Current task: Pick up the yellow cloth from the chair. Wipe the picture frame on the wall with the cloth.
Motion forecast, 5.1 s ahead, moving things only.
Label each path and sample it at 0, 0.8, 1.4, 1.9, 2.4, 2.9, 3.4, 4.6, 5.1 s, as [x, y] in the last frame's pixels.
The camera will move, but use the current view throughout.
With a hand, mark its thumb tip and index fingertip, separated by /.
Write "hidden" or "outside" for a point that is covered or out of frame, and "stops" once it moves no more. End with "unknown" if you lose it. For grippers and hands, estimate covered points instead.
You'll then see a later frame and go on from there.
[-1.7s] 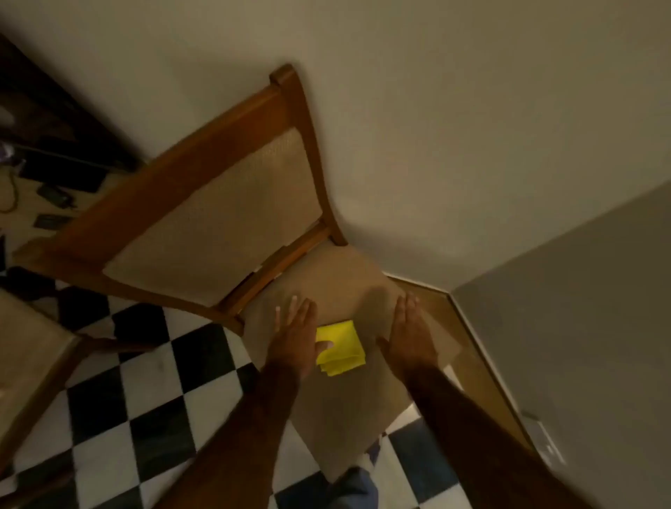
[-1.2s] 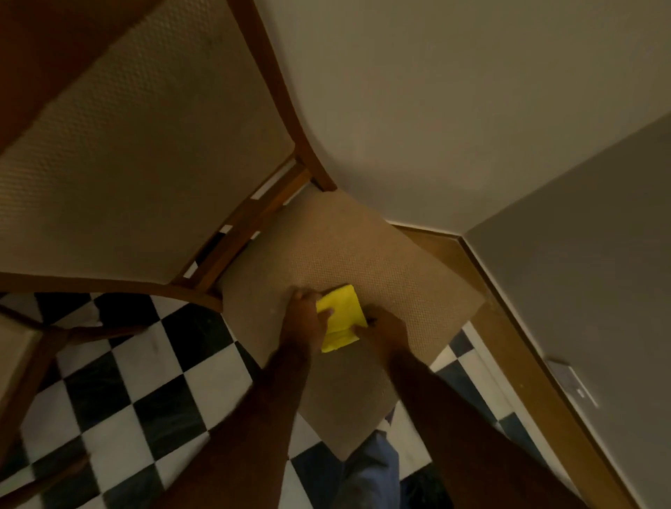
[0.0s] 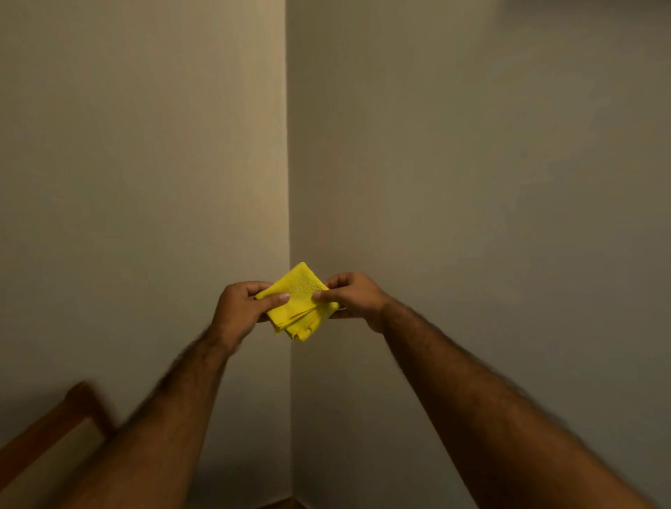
folded yellow cloth: [299, 300] outside outside outside outside outside outside outside outside
left hand: [291, 296]/[288, 289] outside outside outside outside outside outside outside outside
right hand: [319, 294]/[324, 292] outside outside unknown

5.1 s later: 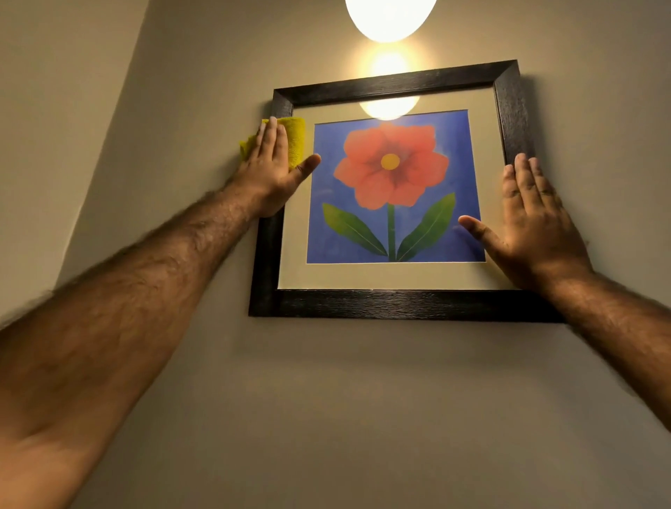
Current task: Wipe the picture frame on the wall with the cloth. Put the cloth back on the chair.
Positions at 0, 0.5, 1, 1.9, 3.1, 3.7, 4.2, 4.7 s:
folded yellow cloth: [277, 145] [265, 254] [276, 148] [268, 213] [218, 221] outside hidden hidden
left hand: [316, 160]/[278, 128] [305, 287]/[269, 231] [318, 165]/[274, 130] [309, 234]/[267, 188] [237, 260]/[222, 208] outside unknown
right hand: [468, 218]/[518, 164] [467, 217]/[517, 166] [467, 217]/[519, 164] [468, 216]/[518, 165] [257, 230]/[227, 257] outside unknown

